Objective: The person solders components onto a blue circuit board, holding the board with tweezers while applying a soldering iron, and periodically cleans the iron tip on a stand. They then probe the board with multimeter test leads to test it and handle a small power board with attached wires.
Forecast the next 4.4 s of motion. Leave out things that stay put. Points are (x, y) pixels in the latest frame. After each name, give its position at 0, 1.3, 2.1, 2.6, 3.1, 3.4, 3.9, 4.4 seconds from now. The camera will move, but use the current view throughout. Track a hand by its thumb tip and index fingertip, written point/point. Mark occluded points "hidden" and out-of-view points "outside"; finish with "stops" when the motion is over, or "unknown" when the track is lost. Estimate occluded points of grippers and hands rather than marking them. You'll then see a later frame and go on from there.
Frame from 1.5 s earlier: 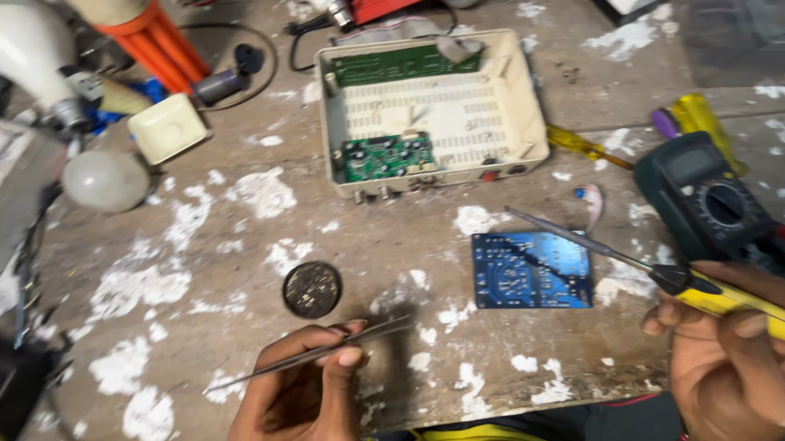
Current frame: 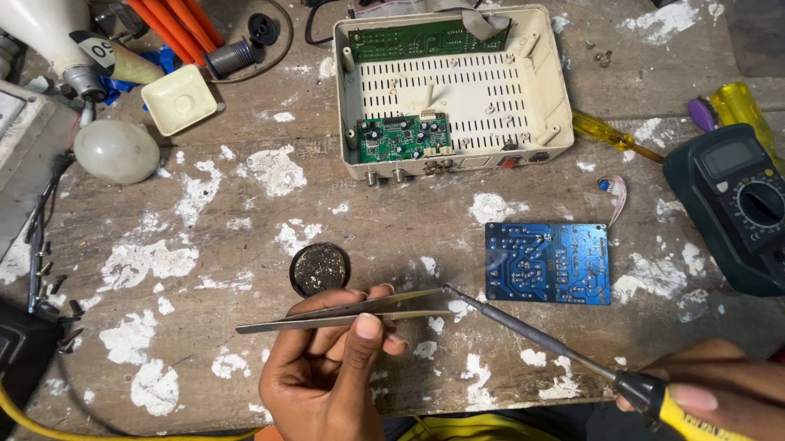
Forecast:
yellow soldering iron: (662, 402) (633, 424) (640, 423) (685, 391) (711, 375) (690, 390) (684, 418) outside
metal tweezers: (341, 317) (346, 322) (348, 323) (121, 423) (170, 392) (143, 413) (276, 363) (314, 345)
left hand: (368, 315)/(356, 300) (387, 312)/(367, 299) (385, 314)/(365, 298) (128, 371)/(97, 361) (223, 350)/(213, 331) (253, 376)/(225, 349) (355, 350)/(330, 329) (397, 333)/(374, 307)
right hand: (696, 387)/(669, 362) (655, 428)/(650, 394) (662, 433)/(655, 396) (664, 416)/(657, 378) (656, 409)/(646, 377) (658, 410)/(649, 379) (667, 429)/(659, 400) (663, 439)/(656, 413)

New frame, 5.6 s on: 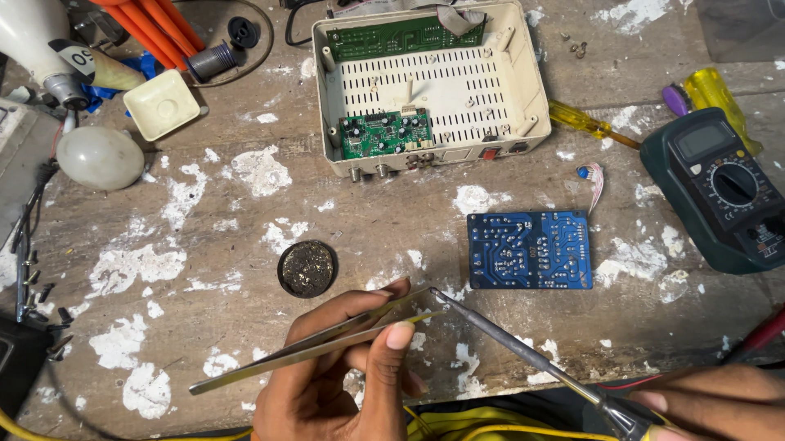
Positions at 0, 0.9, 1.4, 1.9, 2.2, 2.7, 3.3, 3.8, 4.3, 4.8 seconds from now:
yellow soldering iron: (642, 429) (662, 431) (657, 433) (648, 431) (645, 436) (646, 437) (708, 396) (710, 322) (659, 279) (688, 258)
metal tweezers: (313, 345) (313, 327) (320, 325) (319, 327) (321, 326) (320, 330) (466, 373) (398, 339) (408, 310) (395, 304)
left hand: (401, 323)/(376, 303) (376, 319)/(356, 302) (384, 318)/(363, 300) (382, 314)/(360, 300) (385, 316)/(361, 300) (391, 320)/(362, 305) (454, 424)/(457, 398) (429, 312)/(438, 288) (441, 290)/(428, 275) (448, 273)/(429, 257)
right hand: (649, 424)/(649, 394) (675, 430)/(660, 395) (668, 436)/(657, 400) (664, 437)/(661, 400) (668, 440)/(656, 400) (660, 440)/(653, 400) (688, 424)/(677, 371) (743, 374)/(736, 302) (704, 299)/(691, 261) (730, 273)/(707, 237)

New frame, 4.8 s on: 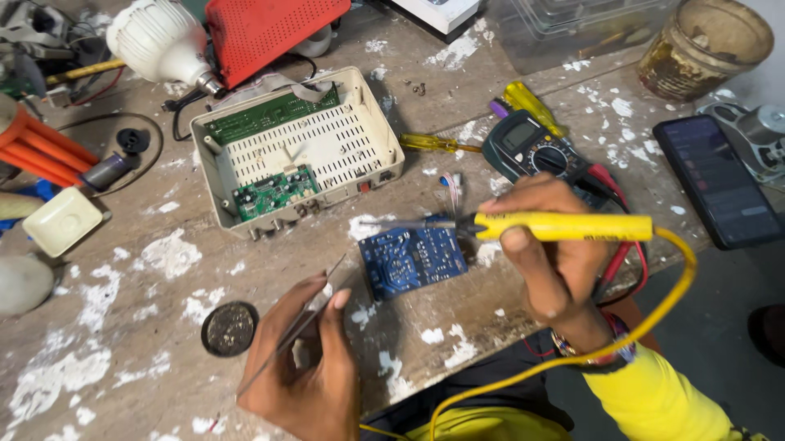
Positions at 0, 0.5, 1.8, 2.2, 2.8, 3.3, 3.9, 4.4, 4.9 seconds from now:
yellow soldering iron: (491, 227) (514, 226) (513, 251) (492, 237) (479, 201) (486, 279) (148, 378) (115, 380) (110, 372)
metal tweezers: (292, 331) (293, 326) (305, 311) (305, 312) (299, 316) (276, 358) outside outside outside
left hand: (334, 293)/(312, 284) (341, 300)/(318, 291) (342, 297)/(324, 283) (343, 298)/(325, 284) (337, 296)/(320, 284) (318, 320)/(300, 310) outside outside outside
right hand: (511, 229)/(502, 207) (557, 240)/(537, 218) (548, 258)/(524, 235) (501, 244)/(496, 230) (495, 198)/(487, 194) (495, 313)/(504, 266) (165, 438)/outside outside/(51, 437) (255, 418)/(228, 398)

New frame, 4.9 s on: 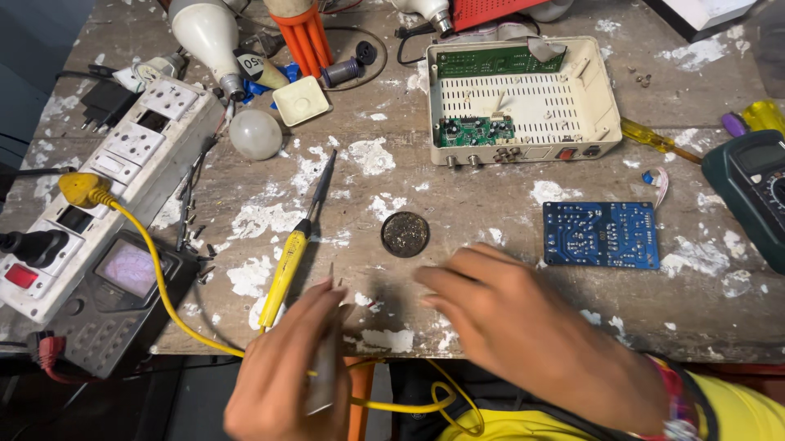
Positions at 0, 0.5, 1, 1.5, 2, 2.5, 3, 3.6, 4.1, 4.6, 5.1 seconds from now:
metal tweezers: (326, 343) (392, 306) (361, 299) hidden hidden hidden hidden hidden hidden hidden hidden
left hand: (336, 303)/(333, 264) (356, 305)/(368, 258) (325, 322)/(322, 301) (726, 369)/(715, 348) (642, 418)/(622, 364) (640, 382)/(646, 365) (617, 374)/(613, 370) (609, 373)/(612, 369) (645, 391)/(655, 371) outside/(699, 417) (723, 381)/outside
right hand: (437, 306)/(421, 280) (516, 307)/(512, 287) (592, 296)/(592, 278) outside outside (655, 408)/(676, 379) (627, 381)/(642, 362) (639, 371)/(638, 366) (620, 365)/(614, 364) outside/(682, 440) outside

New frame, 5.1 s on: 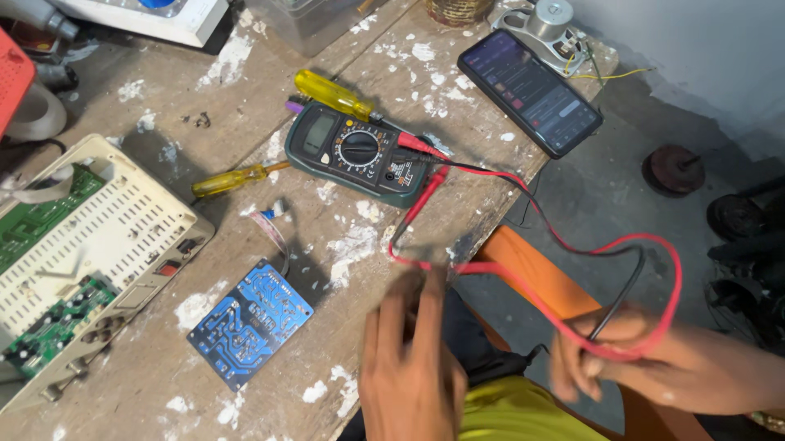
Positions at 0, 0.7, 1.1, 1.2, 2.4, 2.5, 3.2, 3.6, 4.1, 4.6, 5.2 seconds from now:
red multimeter probe: (424, 197) (424, 197) (424, 197) (424, 197) (424, 197) (424, 197) (313, 379) (291, 421) (216, 390) (228, 384) (231, 378)
black multimeter probe: hidden hidden (503, 269) (467, 266) (465, 204) (461, 211) (310, 366) (363, 243) (337, 296) (333, 280) (333, 281)
left hand: (428, 350)/(435, 278) (502, 376)/(510, 350) (545, 359)/(523, 350) (518, 335)/(494, 315) (412, 289)/(422, 234) (400, 290)/(414, 232) (330, 417)/(316, 396) (319, 436)/(292, 402) (249, 399)/(214, 374) (255, 353)/(226, 353) (257, 346)/(230, 349)
right hand: (579, 366)/(596, 388) (629, 118)/(627, 165) (584, 283)/(586, 304) (624, 381)/(642, 377) (496, 239)/(457, 229) (490, 244)/(460, 235) outside/(290, 440) (426, 211)/(359, 243) (313, 295)/(302, 253) (301, 292)/(296, 274) (302, 287)/(298, 270)

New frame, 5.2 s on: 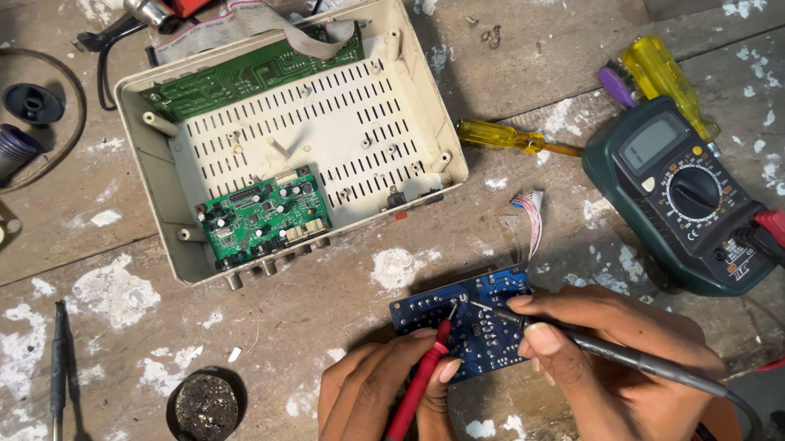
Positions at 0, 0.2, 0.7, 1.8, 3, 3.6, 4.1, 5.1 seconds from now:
blue circuit board: (464, 326) (464, 326) (464, 326) (464, 326) (468, 325) (462, 325) (463, 325) (422, 329)
red multimeter probe: (421, 377) (421, 377) (411, 369) (391, 366) (421, 380) (419, 380) (423, 376) (393, 360)
black multimeter probe: (595, 347) (591, 344) (579, 344) (576, 346) (594, 344) (591, 345) (582, 344) (584, 347)
left hand: (455, 354)/(427, 340) (453, 352)/(424, 338) (431, 367)/(405, 348) (407, 376)/(384, 354) (449, 377)/(433, 337) (429, 377)/(425, 344) (453, 359)/(426, 346) (408, 382)/(410, 350)
right hand: (540, 323)/(538, 296) (534, 327)/(532, 302) (519, 319)/(521, 300) (513, 319)/(517, 303) (537, 317)/(531, 297) (536, 319)/(532, 299) (532, 323)/(527, 303) (525, 321)/(523, 306)

